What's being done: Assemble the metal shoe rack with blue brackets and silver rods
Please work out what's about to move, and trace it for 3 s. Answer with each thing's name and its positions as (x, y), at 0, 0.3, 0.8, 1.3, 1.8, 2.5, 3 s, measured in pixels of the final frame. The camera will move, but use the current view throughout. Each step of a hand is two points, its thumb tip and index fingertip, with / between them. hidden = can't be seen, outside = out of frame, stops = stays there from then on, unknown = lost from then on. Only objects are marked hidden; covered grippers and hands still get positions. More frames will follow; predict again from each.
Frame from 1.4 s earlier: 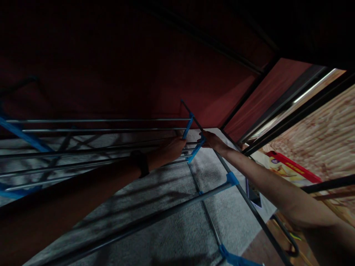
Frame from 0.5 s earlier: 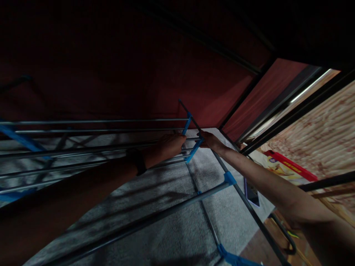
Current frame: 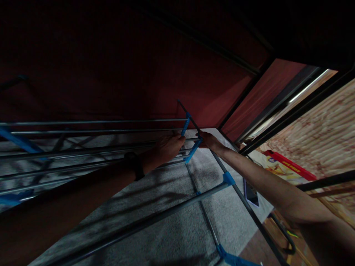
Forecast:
left hand: (178, 144)/(184, 143) (180, 143)/(183, 143) (181, 143)/(183, 144) (180, 143)/(182, 145) (180, 143)/(182, 144) (179, 153)/(180, 154) (181, 152)/(181, 154)

